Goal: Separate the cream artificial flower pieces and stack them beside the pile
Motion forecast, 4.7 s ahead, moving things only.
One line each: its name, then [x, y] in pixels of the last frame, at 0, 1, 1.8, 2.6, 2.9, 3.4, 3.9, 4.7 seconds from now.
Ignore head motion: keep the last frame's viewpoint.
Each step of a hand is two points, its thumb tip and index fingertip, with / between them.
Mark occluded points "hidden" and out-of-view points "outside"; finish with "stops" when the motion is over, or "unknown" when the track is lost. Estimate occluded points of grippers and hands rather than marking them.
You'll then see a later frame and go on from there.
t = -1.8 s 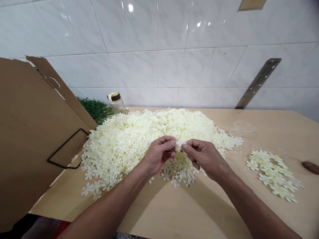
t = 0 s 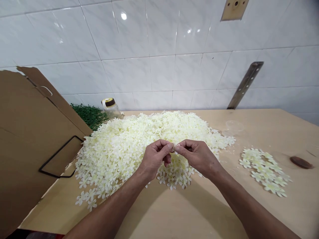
cream artificial flower piece: [174, 147] [171, 147] [173, 144] [173, 142] [175, 140] [170, 138] [167, 146] [177, 144]
left hand: [174, 145]/[173, 150] [167, 141]/[165, 145] [169, 143]/[169, 141] [167, 143]/[166, 139] [167, 142]/[165, 140] [168, 142]/[165, 141] [165, 140]/[163, 141] [164, 141]/[163, 139]
right hand: [174, 149]/[178, 154] [176, 150]/[178, 156] [179, 143]/[179, 152] [182, 141]/[183, 144] [187, 140]/[186, 146] [174, 137]/[172, 138] [170, 145]/[174, 152] [182, 138]/[182, 149]

